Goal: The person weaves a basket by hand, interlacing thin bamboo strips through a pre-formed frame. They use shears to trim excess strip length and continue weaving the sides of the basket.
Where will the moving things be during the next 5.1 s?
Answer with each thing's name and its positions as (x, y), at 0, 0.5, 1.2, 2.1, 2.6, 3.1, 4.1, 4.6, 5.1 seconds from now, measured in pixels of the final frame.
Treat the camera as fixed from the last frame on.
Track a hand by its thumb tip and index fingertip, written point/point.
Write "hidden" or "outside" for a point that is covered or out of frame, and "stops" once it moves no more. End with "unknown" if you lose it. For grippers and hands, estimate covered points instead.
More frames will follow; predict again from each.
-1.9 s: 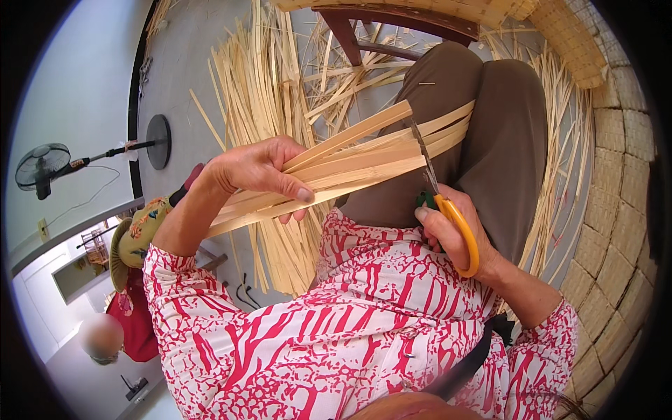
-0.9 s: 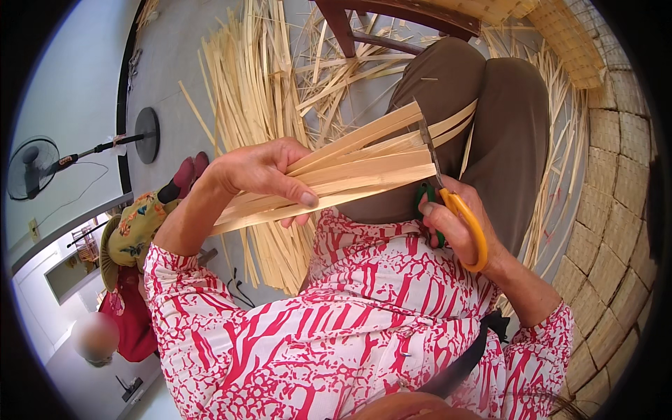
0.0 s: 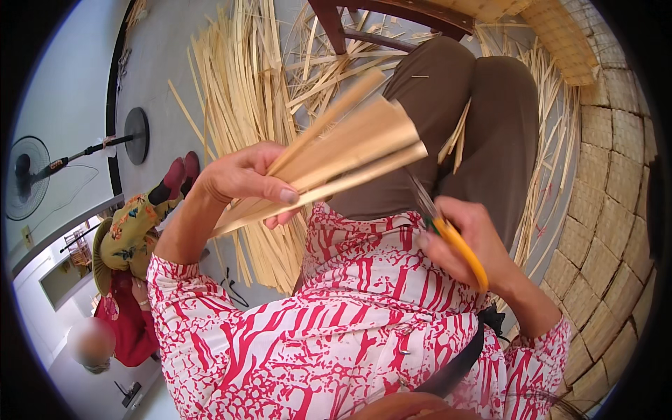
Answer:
yellow and green handled scissors: (439, 224) (517, 198) (474, 198) hidden hidden hidden hidden hidden hidden
bundle of wide bamboo strips: (315, 171) (327, 102) (344, 111) (337, 176) (333, 154) (302, 92) (424, 120) (431, 127) (421, 123)
small bunch of bamboo strips: hidden hidden hidden (430, 210) (422, 193) (393, 180) (409, 195) (416, 206) (416, 206)
left hand: (298, 194)/(310, 194) (405, 79)/(395, 100) (397, 130)/(397, 131) (307, 217)/(303, 219) (318, 195)/(316, 196) (315, 124)/(313, 124) (439, 132)/(445, 109) (445, 126)/(445, 120) (446, 113)/(445, 96)
right hand: (428, 237)/(442, 233) (507, 185)/(512, 198) (463, 203)/(474, 202) (453, 228)/(473, 164) (432, 216)/(444, 199) (427, 207)/(425, 180) (424, 215)/(429, 182) (510, 171)/(520, 144) (518, 152)/(517, 142)

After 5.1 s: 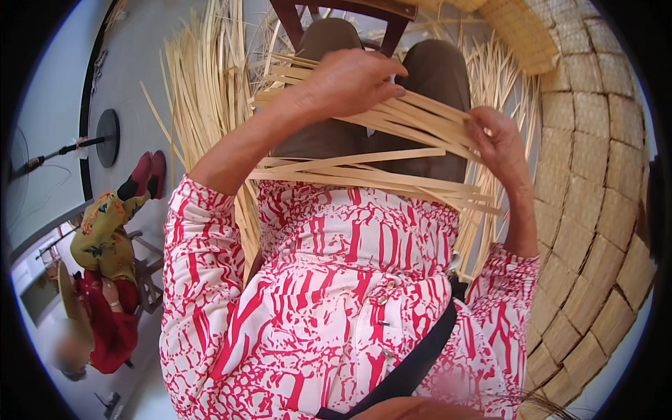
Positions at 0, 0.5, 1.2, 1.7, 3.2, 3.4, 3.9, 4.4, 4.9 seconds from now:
bundle of wide bamboo strips: (378, 108) (398, 118) (390, 168) (364, 199) (379, 143) (347, 141) stops
partly woven bamboo basket: (420, 4) (420, 4) (420, 4) (420, 4) (420, 4) (420, 4) outside stops
left hand: (398, 90)/(397, 76) (376, 138)/(411, 82) (402, 189)/(425, 132) (390, 210)/(385, 156) (413, 179)/(422, 131) (407, 151)/(409, 101) unknown
right hand: (472, 123)/(471, 115) (522, 129)/(516, 124) (456, 179)/(451, 180) (435, 133)/(433, 118) (566, 95)/(565, 86) (546, 15)/(541, 9) outside unknown

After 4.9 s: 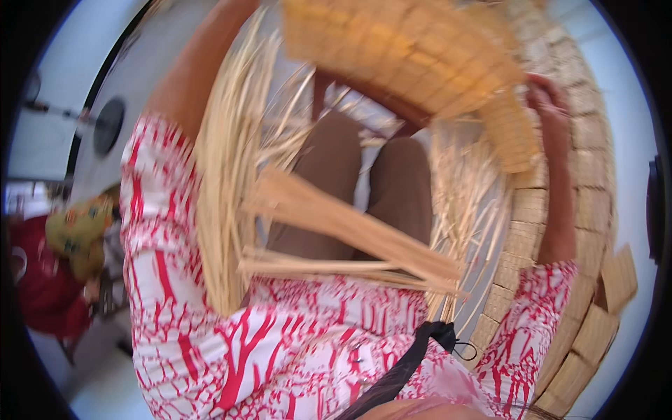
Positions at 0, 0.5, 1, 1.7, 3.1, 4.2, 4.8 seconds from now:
bundle of wide bamboo strips: (352, 227) (352, 227) (352, 227) (346, 228) (350, 203) (356, 216) (356, 216)
short bamboo strip: (441, 21) (391, 194) (358, 197) stops
long bamboo strip: hidden hidden hidden hidden outside (540, 188) (538, 77)
left hand: outside (253, 54)/(257, 51) (271, 144)/(271, 144) (283, 199)/(288, 194) (173, 37)/(185, 18) outside outside
right hand: (534, 90)/(530, 78) (477, 205)/(475, 203) (424, 237)/(433, 186) (398, 258)/(413, 214) (418, 233)/(432, 190) (542, 200)/(537, 198) (536, 96)/(527, 87)

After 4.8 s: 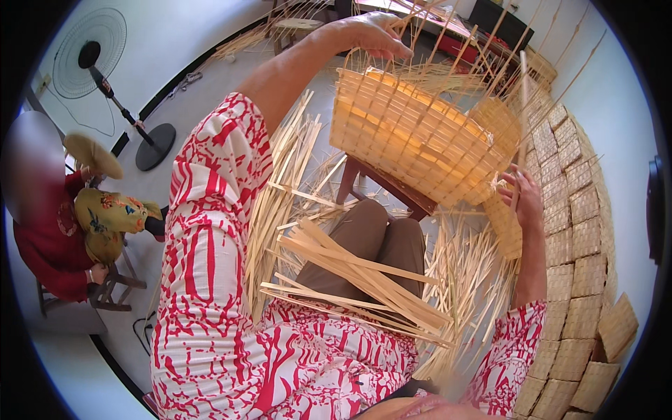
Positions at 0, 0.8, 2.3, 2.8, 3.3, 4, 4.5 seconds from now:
long bamboo strip: (522, 157) (500, 186) (490, 206) (542, 105) (519, 69) (427, 90) (410, 65)
partly woven bamboo basket: (415, 136) (410, 136) (409, 143) (401, 127) (381, 118) (381, 119) (409, 141)
left hand: (411, 52)/(399, 23) (462, 72)/(460, 50) (487, 114)/(495, 118) (487, 154)/(520, 153) (468, 167)/(483, 170) (465, 170)/(472, 169) (491, 120)/(503, 78)
right hand: (520, 174)/(513, 169) (504, 165)/(496, 160) (499, 163)/(491, 157) (519, 154)/(508, 147) (546, 138)/(536, 127) (506, 146)/(505, 148) (509, 153)/(503, 152)

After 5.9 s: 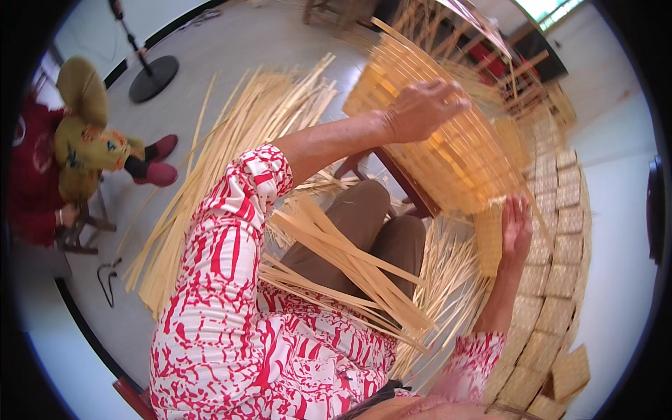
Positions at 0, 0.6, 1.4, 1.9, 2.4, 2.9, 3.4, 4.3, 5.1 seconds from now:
long bamboo strip: (481, 115) (485, 130) (461, 120) (482, 187) (483, 183) (476, 162) (476, 167) (481, 166) (486, 166)
partly woven bamboo basket: (441, 142) (439, 140) (435, 133) (430, 123) (426, 118) (423, 111) (424, 118) (422, 125) (426, 133)
left hand: (445, 109)/(464, 100) (446, 102)/(467, 89) (497, 183)/(508, 183) (501, 183)/(497, 178) (496, 178)/(495, 175) (504, 162)/(517, 154) (490, 163)/(485, 160) (486, 190)/(510, 161) (476, 176)/(500, 160)
right hand: (526, 206)/(522, 196) (527, 194)/(525, 187) (511, 196)/(508, 186) (505, 211)/(505, 193) (514, 205)/(507, 188) (513, 195)/(499, 182) (503, 178)/(489, 165) (496, 179)/(489, 174) (494, 175)/(486, 175)

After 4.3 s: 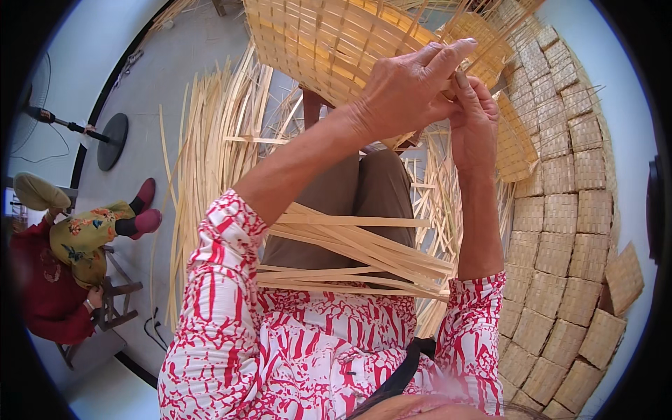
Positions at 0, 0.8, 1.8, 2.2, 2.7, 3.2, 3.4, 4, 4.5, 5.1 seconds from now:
long bamboo strip: (454, 69) (458, 67) outside outside (346, 18) (369, 26) (365, 31) (354, 52) (375, 42) (372, 23)
partly woven bamboo basket: (341, 52) (350, 59) (370, 54) (350, 47) (335, 76) (330, 84) (332, 86) (329, 62) (326, 67) (334, 59)
left hand: (456, 96)/(470, 49) (431, 83)/(452, 51) (292, 43)/(268, 26) (268, 29)/(265, 23) (256, 42)/(279, 40) (287, 44)/(297, 31) (278, 45)/(293, 35) (275, 44)/(307, 41) (294, 44)/(302, 35) (300, 38)/(300, 23)
right hand: (464, 78)/(453, 74) (458, 73)/(448, 77) (509, 81)/(510, 77) (370, 69)/(361, 55) (288, 36)/(301, 39) (296, 36)/(303, 39) (295, 39)/(301, 35) (282, 71)/(306, 19) (319, 74)/(317, 12) (295, 74)/(314, 10)

